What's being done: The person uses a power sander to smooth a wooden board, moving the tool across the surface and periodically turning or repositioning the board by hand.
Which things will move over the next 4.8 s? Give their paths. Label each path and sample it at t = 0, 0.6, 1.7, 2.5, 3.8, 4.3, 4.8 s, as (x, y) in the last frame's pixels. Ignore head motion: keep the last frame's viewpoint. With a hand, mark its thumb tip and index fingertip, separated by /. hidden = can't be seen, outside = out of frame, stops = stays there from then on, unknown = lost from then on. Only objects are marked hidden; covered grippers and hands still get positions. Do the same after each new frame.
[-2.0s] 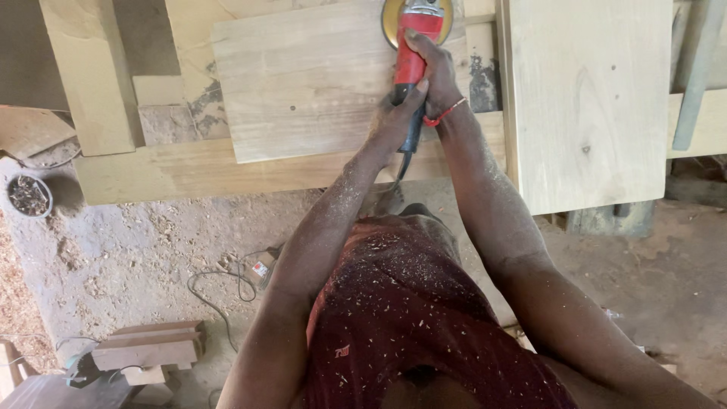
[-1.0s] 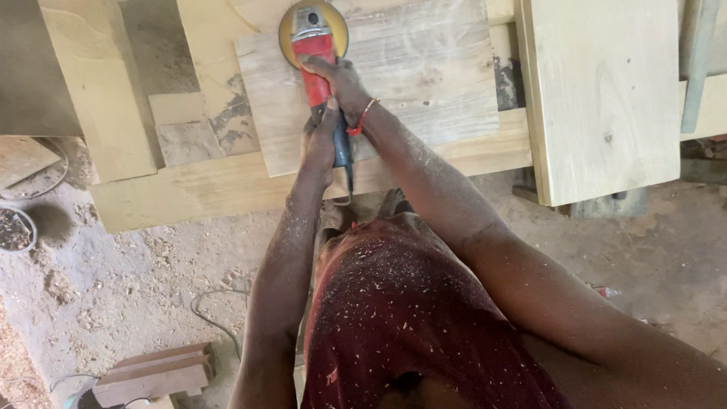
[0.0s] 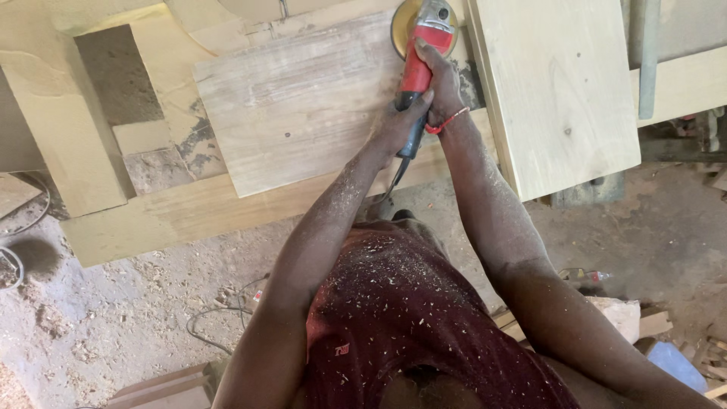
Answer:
red power sander with yellow disc: (418, 68) (347, 140) (374, 159) (387, 177) (364, 170) (407, 160) (360, 172)
left hand: (430, 95)/(425, 115) (357, 177)/(358, 179) (379, 194)/(377, 196) (390, 208)/(388, 208) (384, 214)/(377, 203) (424, 199)/(418, 188) (380, 217)/(376, 206)
right hand: (424, 43)/(412, 56) (337, 131)/(337, 129) (370, 149)/(366, 145) (385, 165)/(379, 163) (352, 161)/(354, 158) (403, 144)/(397, 147) (351, 167)/(351, 162)

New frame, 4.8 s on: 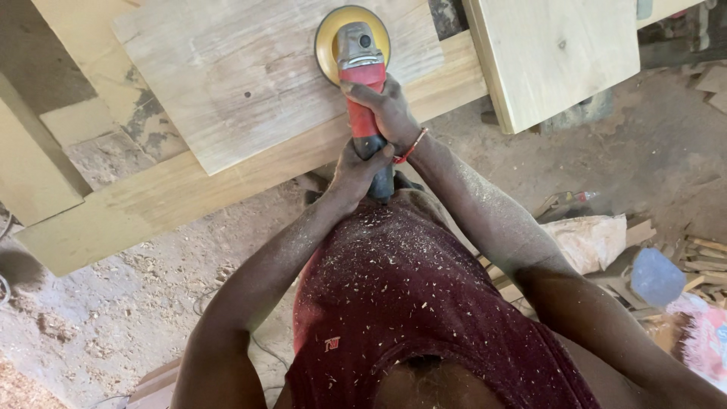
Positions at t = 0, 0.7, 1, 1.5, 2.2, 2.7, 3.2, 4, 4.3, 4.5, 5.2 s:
red power sander with yellow disc: (362, 97) (410, 71) (353, 85) (366, 80) (357, 79) (361, 83) (345, 88) (372, 92) (354, 106) (308, 123) (222, 144)
left hand: (390, 148)/(383, 139) (434, 119)/(426, 115) (382, 131)/(379, 132) (373, 125)/(383, 129) (364, 129)/(367, 131) (370, 131)/(371, 132) (354, 136)/(359, 136) (378, 138)/(380, 139) (362, 147)/(370, 146) (320, 164)/(331, 159) (245, 179)/(263, 174)
right hand: (351, 87)/(350, 86) (401, 54)/(398, 56) (339, 73)/(342, 68) (353, 63)/(354, 67) (346, 72)/(345, 71) (349, 69)/(355, 65) (335, 77)/(338, 75) (364, 78)/(366, 71) (346, 91)/(346, 87) (292, 114)/(296, 102) (197, 153)/(193, 135)

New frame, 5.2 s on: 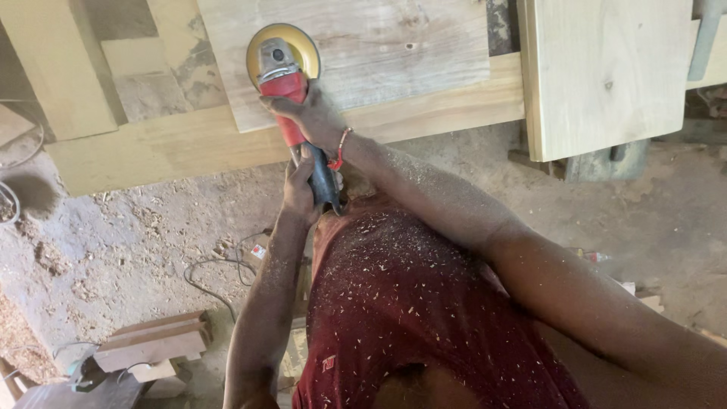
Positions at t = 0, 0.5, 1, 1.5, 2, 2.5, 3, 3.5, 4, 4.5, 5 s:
red power sander with yellow disc: (290, 110) (416, 62) (483, 37) (487, 19) (452, 4) outside outside outside (321, 13) (343, 4) outside
left hand: (305, 149)/(319, 149) (423, 107)/(423, 112) (479, 81)/(470, 94) (484, 63)/(479, 79) (452, 50)/(452, 69) (450, 30)/(451, 47) (496, 21)/(488, 45) (493, 38)/(483, 59) (341, 56)/(355, 68) (360, 50)/(369, 61) (487, 27)/(480, 48)
right hand: (265, 113)/(264, 96) (410, 47)/(408, 46) (487, 15)/(475, 20) outside/(474, 5) outside outside outside outside outside/(305, 5) outside outside

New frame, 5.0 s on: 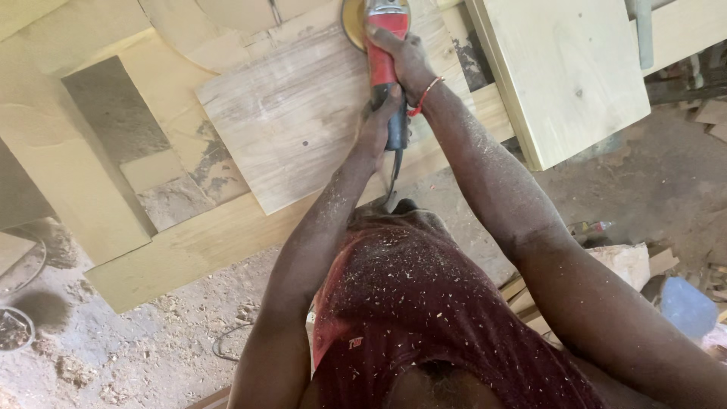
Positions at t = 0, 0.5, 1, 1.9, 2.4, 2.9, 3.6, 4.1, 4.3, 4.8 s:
red power sander with yellow disc: (383, 55) (433, 68) (379, 152) (350, 161) (435, 139) (350, 185) (386, 185) (436, 165) (381, 179) (371, 169)
left hand: (396, 89)/(401, 100) (440, 104)/(439, 118) (389, 194)/(393, 192) (384, 204)/(372, 195) (458, 186)/(445, 175) (386, 226)/(375, 216) (415, 232)/(404, 221) (461, 212)/(443, 194) (415, 224)/(403, 216) (401, 209)/(388, 204)
right hand: (372, 31)/(370, 40) (436, 44)/(428, 48) (372, 140)/(368, 140) (332, 154)/(344, 139) (429, 123)/(426, 119) (333, 182)/(331, 164) (369, 180)/(370, 170) (428, 157)/(427, 154) (367, 175)/(372, 165) (357, 166)/(359, 157)

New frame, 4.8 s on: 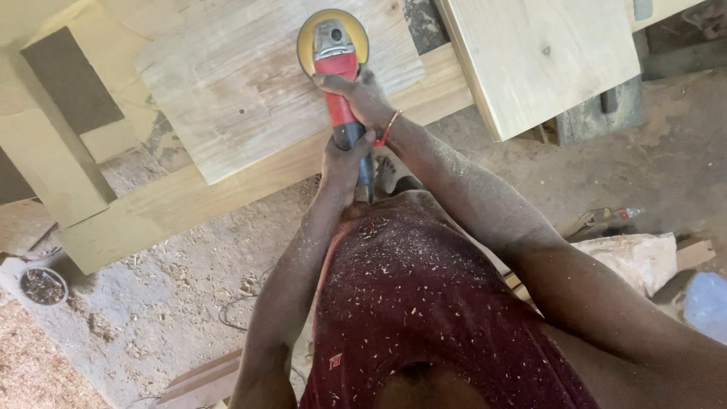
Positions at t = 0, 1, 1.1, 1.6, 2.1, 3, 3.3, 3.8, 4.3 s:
red power sander with yellow disc: (338, 91) (338, 100) (339, 99) (335, 37) outside outside outside (136, 79) (181, 47)
left hand: (373, 134)/(363, 134) (372, 143)/(363, 142) (374, 144)/(364, 142) (371, 82)/(363, 86) (354, 26)/(350, 38) (378, 7)/(371, 23) (332, 41)/(329, 55) (187, 101)/(201, 105) (228, 80)/(239, 86)
right hand: (320, 83)/(328, 81) (322, 96)/(329, 92) (316, 102)/(316, 90) (315, 23)/(320, 30) outside outside outside (106, 78)/(123, 80) (148, 37)/(168, 43)

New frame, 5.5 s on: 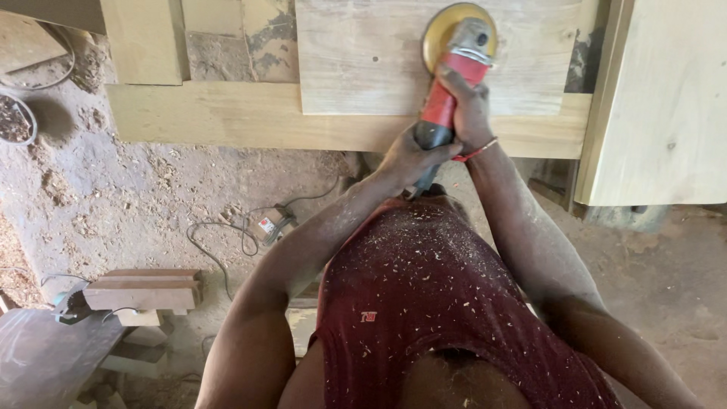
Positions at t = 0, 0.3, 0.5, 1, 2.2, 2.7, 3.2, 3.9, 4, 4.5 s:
red power sander with yellow disc: (448, 89) (343, 82) (351, 74) (364, 73) (505, 113) (327, 115) (404, 120) (525, 137) (494, 136) (363, 129)
left hand: (458, 152)/(446, 137) (372, 133)/(365, 129) (379, 128)/(372, 123) (395, 128)/(387, 125) (506, 175)/(490, 155) (359, 165)/(353, 160) (422, 180)/(411, 169) (522, 199)/(507, 179) (495, 198)/(481, 178) (388, 184)/(377, 171)
right hand: (442, 74)/(437, 75) (324, 72)/(327, 70) (330, 60)/(331, 59) (344, 66)/(347, 62) (513, 95)/(500, 97) (305, 104)/(314, 100) (391, 104)/(396, 100) (537, 115)/(519, 118) (500, 114)/(488, 115) (344, 114)/(351, 109)

